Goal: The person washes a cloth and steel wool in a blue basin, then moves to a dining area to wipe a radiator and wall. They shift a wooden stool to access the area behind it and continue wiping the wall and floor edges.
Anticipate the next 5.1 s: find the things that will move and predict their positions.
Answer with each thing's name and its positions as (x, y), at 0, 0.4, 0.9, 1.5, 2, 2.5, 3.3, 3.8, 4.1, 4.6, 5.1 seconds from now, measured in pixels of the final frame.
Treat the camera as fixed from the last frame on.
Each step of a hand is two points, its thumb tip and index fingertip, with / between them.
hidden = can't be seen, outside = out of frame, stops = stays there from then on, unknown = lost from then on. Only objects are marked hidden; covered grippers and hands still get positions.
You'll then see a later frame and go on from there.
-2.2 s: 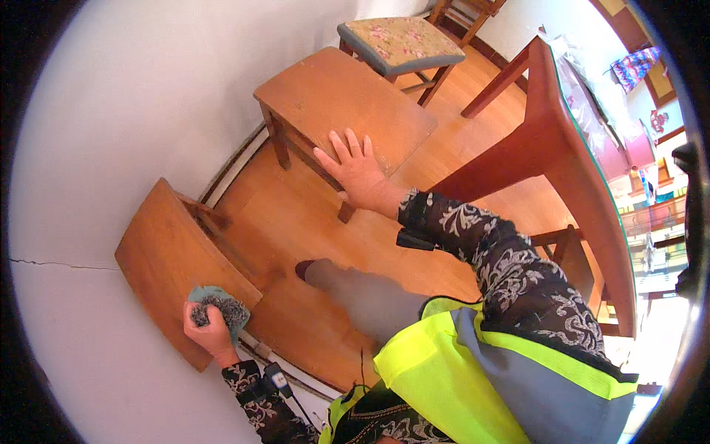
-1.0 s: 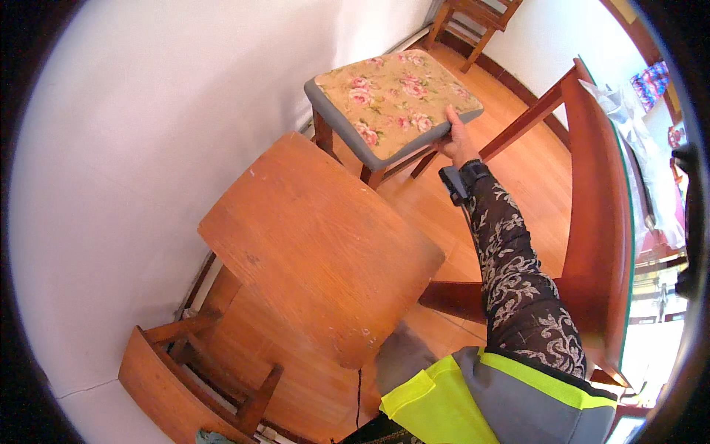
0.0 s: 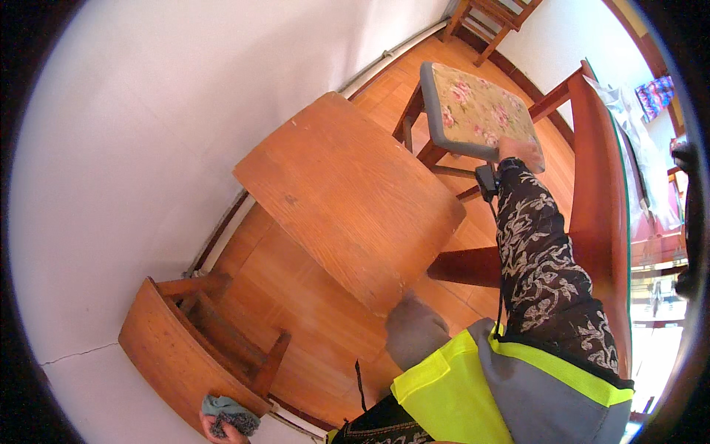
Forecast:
floral cushioned stool: (479, 115) (485, 99) (513, 149) (508, 168) (482, 237) stops
wooden stool: (349, 200) (349, 200) (349, 200) (349, 200) (334, 167) (357, 146) (336, 165) (346, 145) (402, 147) (425, 150) (479, 146)
teal cloth: (231, 408) (223, 409) (220, 415) (206, 395) (201, 381) (201, 379) (197, 378) (196, 383) (196, 383) (196, 380) (182, 373)
steel wool scrubber: (235, 425) (229, 427) (225, 431) (215, 413) (210, 399) (208, 396) (206, 396) (206, 402) (206, 401) (205, 398) (198, 393)
left hand: (217, 417)/(217, 410) (211, 417)/(215, 414) (205, 425)/(210, 422) (202, 411)/(192, 403) (198, 396)/(186, 386) (195, 393)/(189, 387) (194, 392)/(189, 388) (193, 398)/(191, 397) (192, 398)/(189, 395) (194, 395)/(190, 390) (187, 391)/(181, 390)
right hand: (510, 139)/(535, 148) (415, 98)/(422, 81) (478, 127)/(493, 113) (285, 192)/(262, 160) (304, 229)/(261, 195) (331, 180)/(291, 151) (332, 196)/(287, 177) (310, 160)/(303, 133) (371, 157)/(358, 131) (403, 156)/(393, 132) (475, 148)/(465, 126)

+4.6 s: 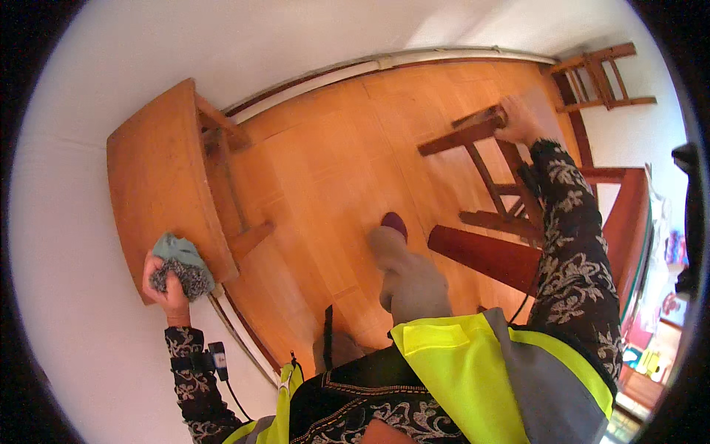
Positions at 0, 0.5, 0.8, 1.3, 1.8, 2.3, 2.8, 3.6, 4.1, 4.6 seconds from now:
wooden stool: (532, 139) (561, 164) (563, 171) (563, 171) (563, 171) (563, 171) (563, 171) hidden hidden hidden
wooden stool: (164, 186) (164, 186) (164, 186) (172, 152) (295, 114) (467, 83) (471, 58) stops
teal cloth: (180, 252) (176, 236) (176, 232) (170, 237) (223, 225) (201, 262) (191, 244) (215, 105) (196, 149) (197, 118)
steel wool scrubber: (181, 279) (186, 270) (187, 263) (172, 269) (206, 277) (191, 276) (181, 273) (198, 286) (203, 300) (186, 310)
left hand: (168, 271)/(166, 262) (171, 263)/(164, 259) (171, 256)/(163, 254) (159, 261)/(153, 254) (194, 262)/(185, 254) (180, 262)/(183, 261) (166, 268)/(166, 252) (199, 286)/(194, 272) (203, 301)/(197, 287) (188, 312)/(180, 298)
right hand: (500, 130)/(503, 107) (548, 163)/(550, 142) (407, 111)/(403, 91) (191, 136)/(199, 135) (369, 100)/(355, 97) (508, 119)/(501, 114) (425, 154)/(415, 161) (211, 78)/(203, 96) (191, 150)/(191, 153) (193, 118)/(191, 114)

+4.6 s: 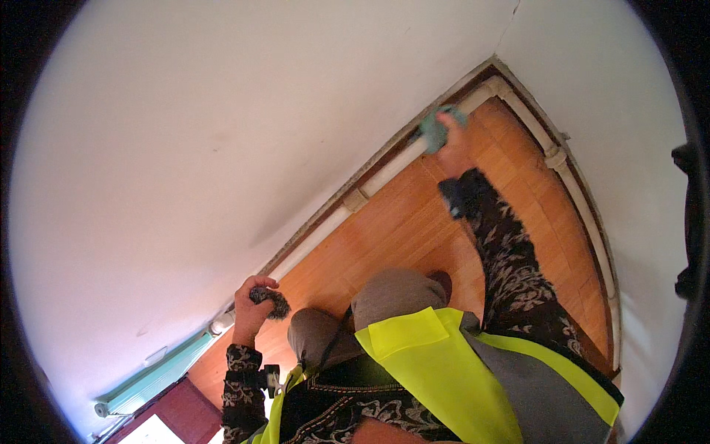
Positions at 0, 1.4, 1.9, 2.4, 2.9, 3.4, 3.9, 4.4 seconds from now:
teal cloth: (440, 128) (376, 182) (407, 143) (382, 160) (464, 93) (458, 79) (511, 114) (484, 86)
steel wool scrubber: (270, 302) (201, 304) (201, 293) (197, 292) (198, 288) stops
left hand: (270, 304)/(272, 287) (197, 303)/(202, 280) (199, 292)/(203, 269) (192, 288)/(198, 269) (194, 286)/(197, 266) stops
right hand: (437, 124)/(438, 114) (377, 165)/(379, 163) (406, 134)/(399, 132) (391, 143)/(384, 142) (471, 80)/(478, 81) (469, 93)/(470, 68) (515, 108)/(523, 80) (487, 94)/(503, 77)

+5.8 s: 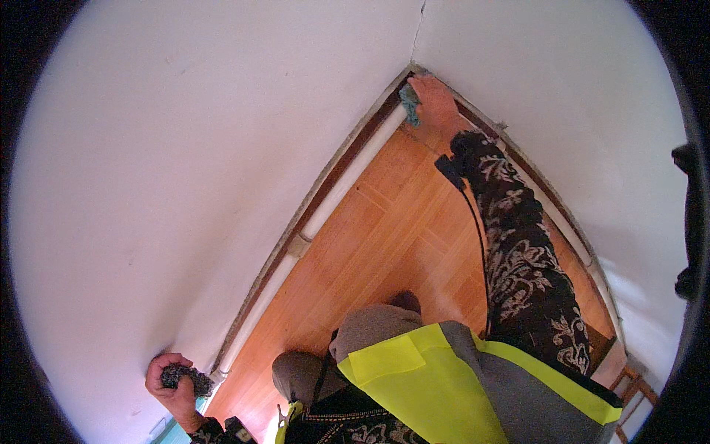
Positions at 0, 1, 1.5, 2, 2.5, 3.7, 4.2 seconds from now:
teal cloth: (410, 102) (379, 161) (340, 206) (340, 211) (358, 233) (397, 222) (375, 229)
steel wool scrubber: (186, 380) (183, 371) (185, 369) (185, 369) (299, 238) (305, 245) (297, 257)
left hand: (181, 378)/(177, 360) (178, 371)/(173, 349) (183, 368)/(179, 347) (183, 366)/(178, 348) (303, 253)/(296, 236) (305, 257)/(297, 243) (302, 269)/(296, 259)
right hand: (426, 107)/(416, 80) (365, 184)/(346, 171) (336, 206)/(318, 200) (337, 213)/(317, 210) (388, 221)/(368, 212) (407, 223)/(394, 208) (387, 224)/(369, 209)

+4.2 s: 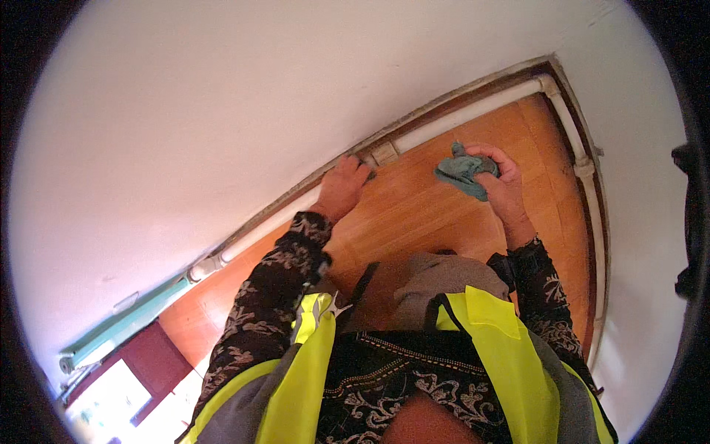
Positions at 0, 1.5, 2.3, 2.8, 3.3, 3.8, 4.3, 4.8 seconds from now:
teal cloth: (466, 172) (562, 162) (576, 221) (573, 211) (580, 223) (589, 296) (574, 203) (569, 194)
steel wool scrubber: (365, 170) (305, 218) (308, 218) (315, 220) (332, 210) (322, 206) (332, 212) (327, 215)
left hand: (364, 184)/(363, 171) (307, 223)/(303, 215) (309, 220)/(307, 214) (315, 223)/(313, 215) (334, 213)/(334, 205) (324, 207)/(324, 198) (331, 215)/(328, 206) (326, 217)/(324, 209)
right hand: (478, 173)/(470, 151) (567, 173)/(586, 162) (575, 227)/(594, 225) (569, 211)/(592, 210) (563, 196)/(578, 192) (582, 293)/(594, 293) (565, 183)/(570, 177) (564, 192)/(574, 183)

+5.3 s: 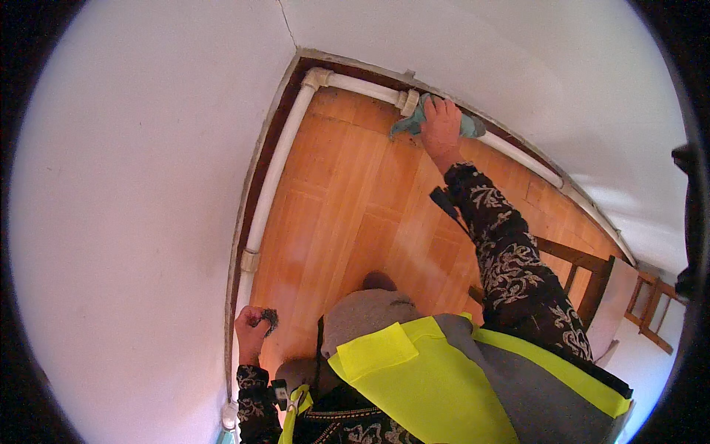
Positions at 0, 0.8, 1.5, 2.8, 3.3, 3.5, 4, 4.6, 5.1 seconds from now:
teal cloth: (433, 120) (411, 111) (414, 112) (481, 139) (537, 177) (546, 172) (413, 117) (390, 108) (346, 86)
steel wool scrubber: (266, 320) (265, 325) (260, 326) (255, 318) (253, 292) (257, 285) (245, 310) (229, 316) (201, 394)
left hand: (268, 323)/(259, 319) (264, 326)/(256, 323) (260, 326)/(253, 323) (253, 316)/(246, 313) (253, 289)/(249, 286) (255, 284)/(250, 280) (247, 312)/(239, 308) (231, 321)/(222, 316) (203, 398)/(195, 400)
right hand: (426, 117)/(430, 101) (413, 112)/(406, 93) (410, 118)/(402, 105) (496, 141)/(497, 126) (546, 180)/(554, 175) (538, 182)/(548, 178) (441, 112)/(439, 110) (405, 99)/(398, 97) (345, 100)/(349, 83)

